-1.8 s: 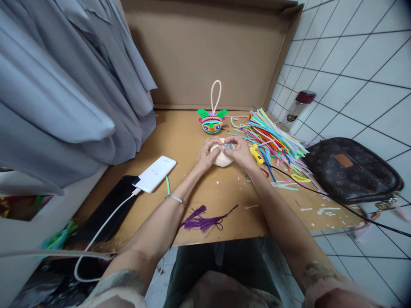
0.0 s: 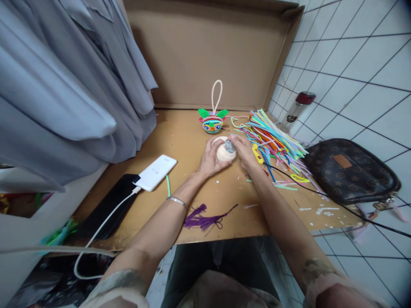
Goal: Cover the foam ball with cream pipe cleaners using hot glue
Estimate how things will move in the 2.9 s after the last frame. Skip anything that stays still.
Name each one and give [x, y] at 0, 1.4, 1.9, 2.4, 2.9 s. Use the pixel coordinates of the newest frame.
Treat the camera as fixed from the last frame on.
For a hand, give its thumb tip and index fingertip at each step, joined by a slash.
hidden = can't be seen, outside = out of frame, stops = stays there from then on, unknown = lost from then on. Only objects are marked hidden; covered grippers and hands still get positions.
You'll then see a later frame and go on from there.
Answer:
left hand: [232, 163]/[225, 143] [226, 162]/[223, 141] [226, 160]/[218, 141] [224, 157]/[215, 141] [224, 158]/[215, 140]
right hand: [228, 136]/[227, 142] [221, 142]/[221, 140] [214, 155]/[219, 137] [223, 148]/[223, 139] [225, 146]/[226, 142]

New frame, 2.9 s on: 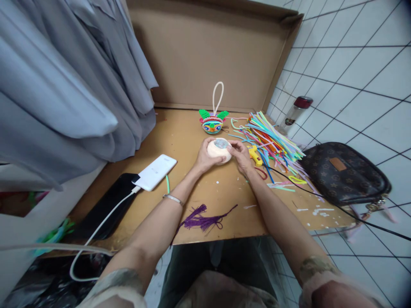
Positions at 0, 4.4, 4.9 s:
bunch of pastel green and blue pipe cleaners: [276, 135] hidden [312, 136]
left hand: [223, 159]/[215, 141] [223, 163]/[226, 148] [223, 158]/[219, 141]

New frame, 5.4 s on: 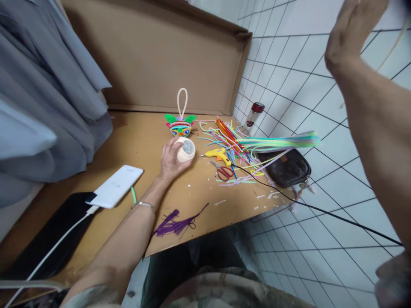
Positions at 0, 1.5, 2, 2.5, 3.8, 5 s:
long cream pipe cleaner: [392, 51] [203, 163] [203, 163] [203, 163] [194, 170] [203, 218]
bunch of pastel green and blue pipe cleaners: [279, 142] hidden [282, 118] [258, 149] [247, 150] [247, 150]

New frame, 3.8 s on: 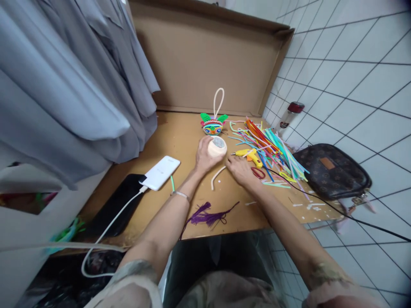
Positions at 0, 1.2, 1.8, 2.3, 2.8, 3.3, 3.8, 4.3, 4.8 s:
yellow hot glue gun: [250, 156] [250, 156] [254, 146] [240, 135] [240, 141] stops
long cream pipe cleaner: [224, 168] [233, 216] stops
right hand: [231, 165]/[227, 167] [237, 165]/[230, 157] [253, 152]/[260, 151] [238, 141]/[243, 139] [239, 148]/[242, 145] stops

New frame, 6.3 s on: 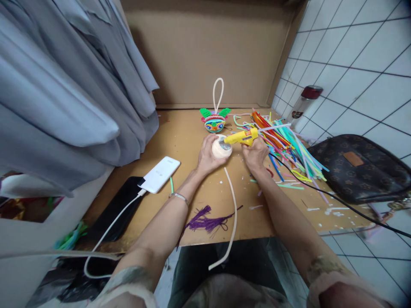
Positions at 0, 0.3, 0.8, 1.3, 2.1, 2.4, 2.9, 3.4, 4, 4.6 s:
foam ball wrapped in cream pipe cleaners: [222, 148] [222, 148] [221, 147] [218, 146] [220, 145] [222, 147] [225, 152] [219, 141] stops
yellow hot glue gun: [243, 136] [243, 136] [252, 136] [247, 147] [255, 150] stops
long cream pipe cleaner: [236, 221] [236, 221] [236, 221] [236, 221] [256, 191] [249, 194] [280, 183] [253, 183] [246, 180] [248, 180]
left hand: [226, 158]/[218, 138] [226, 157]/[218, 138] [226, 157]/[216, 138] [224, 154]/[213, 137] [225, 156]/[215, 137] [228, 158]/[218, 140] [229, 160]/[221, 144] [225, 150]/[215, 134] stops
right hand: [245, 144]/[246, 142] [245, 144]/[246, 141] [249, 143]/[254, 141] [248, 148]/[254, 146] [223, 159]/[225, 156] [237, 147]/[238, 143] [237, 148]/[235, 148] [227, 144]/[223, 147] [222, 142]/[219, 144] [224, 144]/[221, 147]

